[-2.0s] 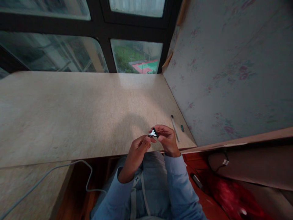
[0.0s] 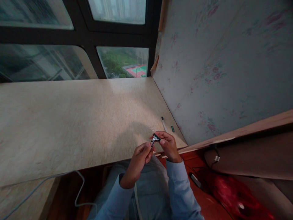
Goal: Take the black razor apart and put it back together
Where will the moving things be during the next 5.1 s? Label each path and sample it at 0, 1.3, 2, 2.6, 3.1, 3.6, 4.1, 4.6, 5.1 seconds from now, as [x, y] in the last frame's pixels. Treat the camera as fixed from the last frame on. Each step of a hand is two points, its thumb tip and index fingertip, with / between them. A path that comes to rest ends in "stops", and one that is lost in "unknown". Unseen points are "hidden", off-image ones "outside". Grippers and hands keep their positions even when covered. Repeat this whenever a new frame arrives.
black and silver razor handle: [154, 140] [164, 124] [156, 122] stops
green and black razor blade cartridge: [173, 128] [173, 128] [173, 128] [173, 129] [173, 129] [173, 136] [173, 135] [164, 130] [153, 129]
left hand: [151, 142]/[155, 151] [163, 136]/[163, 133] [151, 134]/[148, 124] [150, 133]/[148, 124] [150, 133]/[149, 124] [150, 133]/[149, 124] [150, 133]/[149, 124] stops
right hand: [161, 140]/[155, 135] [165, 133]/[164, 132] [163, 130]/[163, 131] [175, 133]/[171, 127] [176, 131]/[174, 130] [175, 136]/[173, 131] [174, 139]/[173, 137] [159, 132]/[161, 129] [150, 131]/[155, 129]

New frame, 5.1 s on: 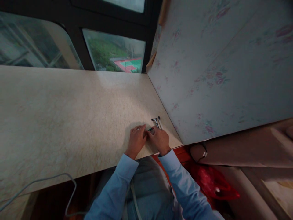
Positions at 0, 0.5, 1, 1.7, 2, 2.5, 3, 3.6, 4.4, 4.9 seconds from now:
green and black razor blade cartridge: [151, 130] [148, 131] [148, 131] [148, 130] [148, 131] [147, 130] [148, 128] [149, 128] [145, 127] [145, 132]
left hand: [145, 134]/[147, 126] [144, 134]/[146, 125] [145, 135]/[147, 126] [145, 134]/[146, 126] [145, 134]/[146, 126] [146, 135]/[147, 126] [147, 135]/[147, 126] [150, 135]/[148, 124] [149, 132]/[146, 124] [145, 133]/[149, 129]
right hand: [147, 131]/[152, 130] [147, 133]/[149, 131] [149, 135]/[149, 132] [148, 137]/[148, 131] [149, 135]/[148, 130] [150, 132]/[150, 133] [151, 130]/[150, 130] [151, 129]/[151, 131] [152, 131]/[149, 125] [147, 132]/[144, 129]

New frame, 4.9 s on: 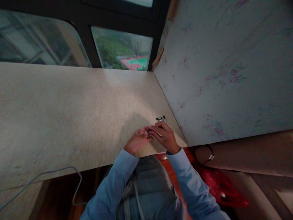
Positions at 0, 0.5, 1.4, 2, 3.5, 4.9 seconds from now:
green and black razor blade cartridge: [150, 131] [149, 130] [154, 129] [153, 129] [153, 128] [171, 123]
clear plastic blade cover: hidden hidden hidden [151, 131] [153, 130] [171, 125]
left hand: [149, 132]/[153, 128] [148, 130]/[152, 129] [154, 135]/[149, 121] [153, 134]/[151, 122] [148, 133]/[151, 123] [148, 133]/[150, 127]

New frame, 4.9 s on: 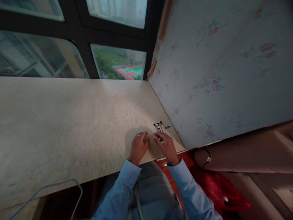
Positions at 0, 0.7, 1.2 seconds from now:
left hand: [147, 139]/[148, 133] [117, 142]/[119, 139] [117, 142]/[119, 139]
right hand: [155, 137]/[152, 135] [135, 135]/[133, 137] [134, 138]/[133, 140]

